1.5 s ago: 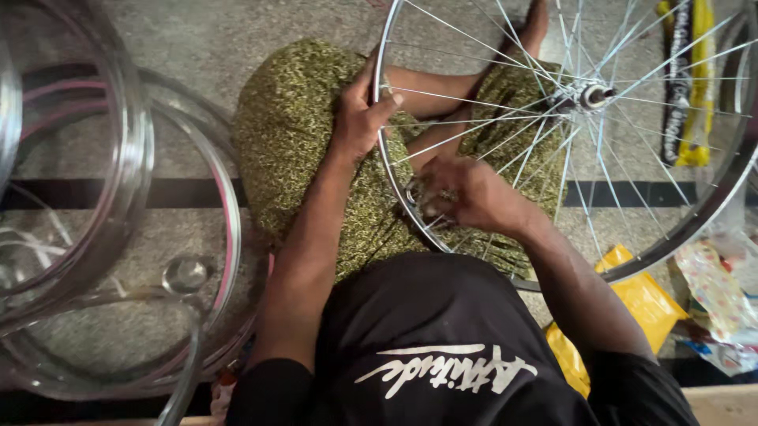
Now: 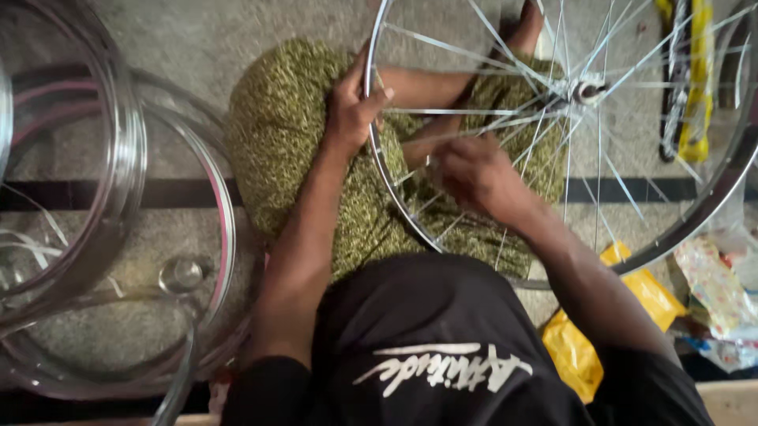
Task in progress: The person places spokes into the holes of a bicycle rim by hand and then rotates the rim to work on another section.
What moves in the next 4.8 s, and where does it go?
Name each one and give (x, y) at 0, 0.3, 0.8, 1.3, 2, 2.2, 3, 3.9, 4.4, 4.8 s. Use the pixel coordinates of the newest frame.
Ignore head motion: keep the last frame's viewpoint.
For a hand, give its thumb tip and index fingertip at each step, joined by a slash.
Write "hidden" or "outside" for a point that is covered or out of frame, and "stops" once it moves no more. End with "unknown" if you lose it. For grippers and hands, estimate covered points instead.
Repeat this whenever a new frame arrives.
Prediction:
small round metal spoke wrench: (432, 169) (404, 180) (408, 190) (406, 197) (403, 188) (407, 188) (408, 197) (407, 193) stops
left hand: (389, 94)/(372, 43) (388, 93)/(370, 44) (388, 95)/(367, 39) (392, 99)/(372, 44) (387, 98)/(378, 61) (385, 98)/(366, 43) (372, 85)/(371, 52) (388, 95)/(370, 47) stops
right hand: (440, 182)/(437, 171) (407, 178)/(414, 174) (419, 200)/(416, 190) (418, 182)/(405, 162) (421, 186)/(408, 166) (420, 208)/(412, 178) (417, 191)/(405, 181) (417, 185)/(409, 171) (423, 201)/(411, 168) (419, 187)/(408, 166)

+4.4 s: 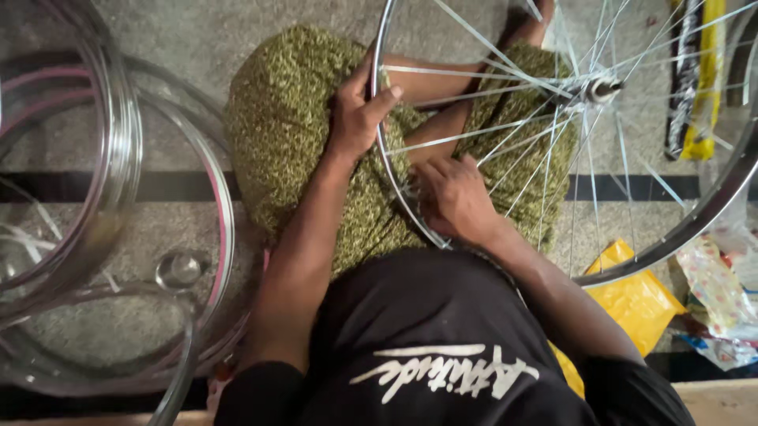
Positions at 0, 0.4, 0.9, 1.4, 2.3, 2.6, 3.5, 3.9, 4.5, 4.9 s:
chrome spoked bicycle wheel: (586, 91) (589, 90) (583, 96) (589, 91) (611, 84) (612, 85) (608, 84) (599, 81) (598, 82) (584, 110)
small round metal spoke wrench: (413, 189) (414, 191) (413, 195) (437, 190) (420, 190) (419, 189) (410, 179) (410, 182) (412, 194) (421, 282)
left hand: (397, 91)/(380, 38) (395, 91)/(377, 40) (399, 92)/(394, 55) (392, 71)/(377, 26) (390, 60)/(376, 13) (385, 57)/(377, 14) (402, 73)/(375, 17) (399, 79)/(374, 24) (389, 79)/(380, 56) (388, 186)/(341, 113)
right hand: (431, 202)/(420, 168) (428, 188)/(417, 167) (429, 204)/(420, 174) (437, 192)/(436, 185) (430, 189)/(426, 174) (430, 200)/(426, 185) (428, 176)/(423, 167) (426, 178)/(424, 179) (430, 215)/(428, 193) (454, 298)/(435, 274)

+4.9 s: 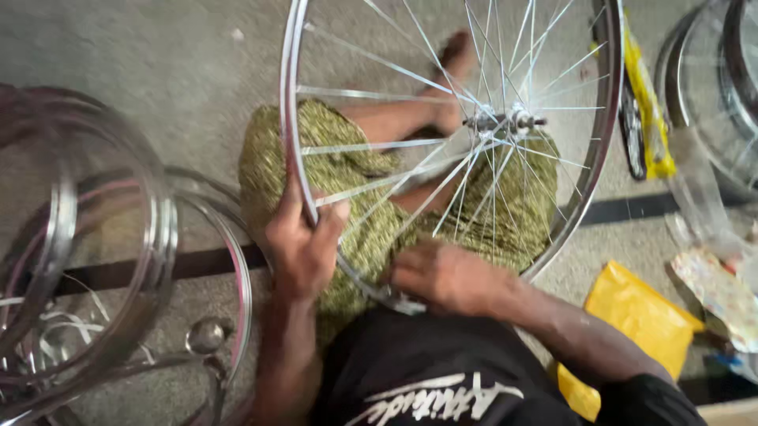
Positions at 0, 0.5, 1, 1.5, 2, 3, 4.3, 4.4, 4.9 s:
chrome spoked bicycle wheel: (491, 125) (424, 153) (467, 20) (426, 35) (419, 52) (430, 72) (396, 33) (399, 9) (305, 191)
small round metal spoke wrench: (388, 290) hidden hidden hidden hidden hidden (553, 204) (547, 228) hidden
left hand: (342, 204)/(297, 150) (288, 367)/(170, 315) (455, 228)/(339, 103) (457, 228)/(336, 107) (450, 260)/(342, 140) (424, 294)/(325, 225) (338, 88)/(346, 73) outside (211, 224)/(216, 208)
right hand: (422, 303)/(398, 281) (327, 372)/(306, 358) (385, 221)/(369, 193) (422, 182)/(390, 148) (410, 216)/(412, 193) (408, 241)/(402, 180) (547, 201)/(557, 206) (541, 232)/(550, 229) (393, 95)/(436, 69)

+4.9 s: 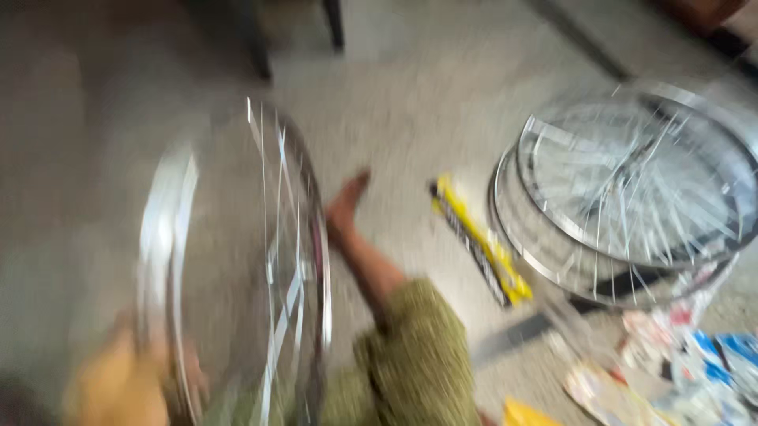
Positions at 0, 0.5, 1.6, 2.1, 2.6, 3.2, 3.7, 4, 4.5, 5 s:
chrome spoked bicycle wheel: (249, 284) (310, 218) (311, 221) (335, 207) (327, 201) (305, 201) (306, 205) (303, 211) (316, 210) (328, 198)
left hand: (157, 322)/(163, 310) (292, 367)/(305, 299) (351, 138)/(261, 43) (361, 70)/(364, 42) (336, 78)/(341, 20) (316, 88)/(346, 58) (311, 97)/(335, 64) (310, 99)/(334, 64) (322, 98)/(349, 81) (351, 29)/(361, 28)
right hand: (327, 201)/(359, 179) (460, 189)/(478, 187) (335, 245)/(328, 234) (355, 283)/(341, 262) (297, 282)/(292, 262) (348, 321)/(333, 306) (342, 323)/(321, 299) (335, 330)/(304, 297) (326, 310)/(316, 293) (377, 276)/(365, 266)

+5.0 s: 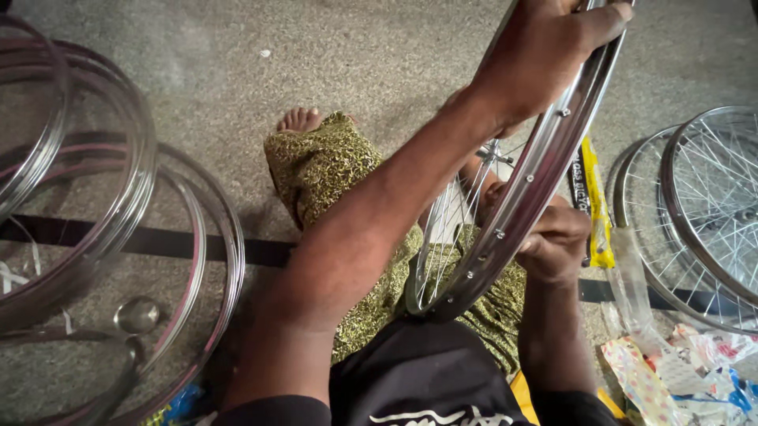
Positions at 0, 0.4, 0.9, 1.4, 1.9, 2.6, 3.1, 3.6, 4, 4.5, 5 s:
chrome spoked bicycle wheel: (509, 160) (508, 160) (505, 164) (490, 161) (493, 164) (494, 161) (494, 166) (498, 157) (493, 161) (492, 160) (486, 154)
left hand: (627, 11)/(625, 13) (627, 9)/(610, 23) (603, 37)/(597, 54) (589, 31)/(574, 50) (602, 45)/(584, 67) (582, 45)/(571, 62) (577, 57)/(566, 78) (577, 62)/(564, 81) (581, 56)/(559, 77) (585, 43)/(563, 72) (565, 27)/(541, 57)
right hand: (527, 246)/(514, 234) (521, 244)/(512, 232) (439, 235)/(447, 223) (476, 262)/(493, 240) (484, 247)/(483, 227) (490, 221)/(483, 214) (476, 221)/(480, 194) (481, 230)/(479, 205) (464, 226)/(470, 210) (468, 249)/(454, 243) (436, 242)/(447, 228)

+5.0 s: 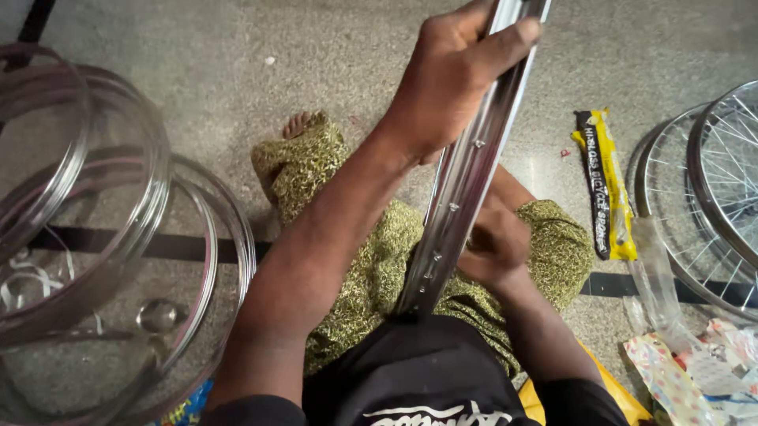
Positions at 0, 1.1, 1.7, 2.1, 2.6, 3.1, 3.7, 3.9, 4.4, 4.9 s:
chrome spoked bicycle wheel: (469, 160) (483, 169) (470, 167) (470, 169) (473, 166) (471, 171) (473, 168) (478, 168) (464, 167) (468, 170)
left hand: (534, 31)/(520, 60) (533, 140)/(492, 124) (530, 57)/(515, 76) (532, 58)/(521, 79) (547, 59)/(530, 86) (542, 61)/(518, 88) (544, 65)/(524, 92) (531, 113)/(511, 129) (518, 37)/outside (516, 54)/(518, 50)
right hand: (427, 248)/(437, 235) (472, 232)/(463, 221) (477, 247)/(469, 234) (461, 240)/(466, 221) (434, 224)/(448, 209) (444, 226)/(462, 207) (483, 189)/(484, 179) (481, 205)/(475, 196) (466, 208)/(454, 194) (433, 233)/(431, 208)

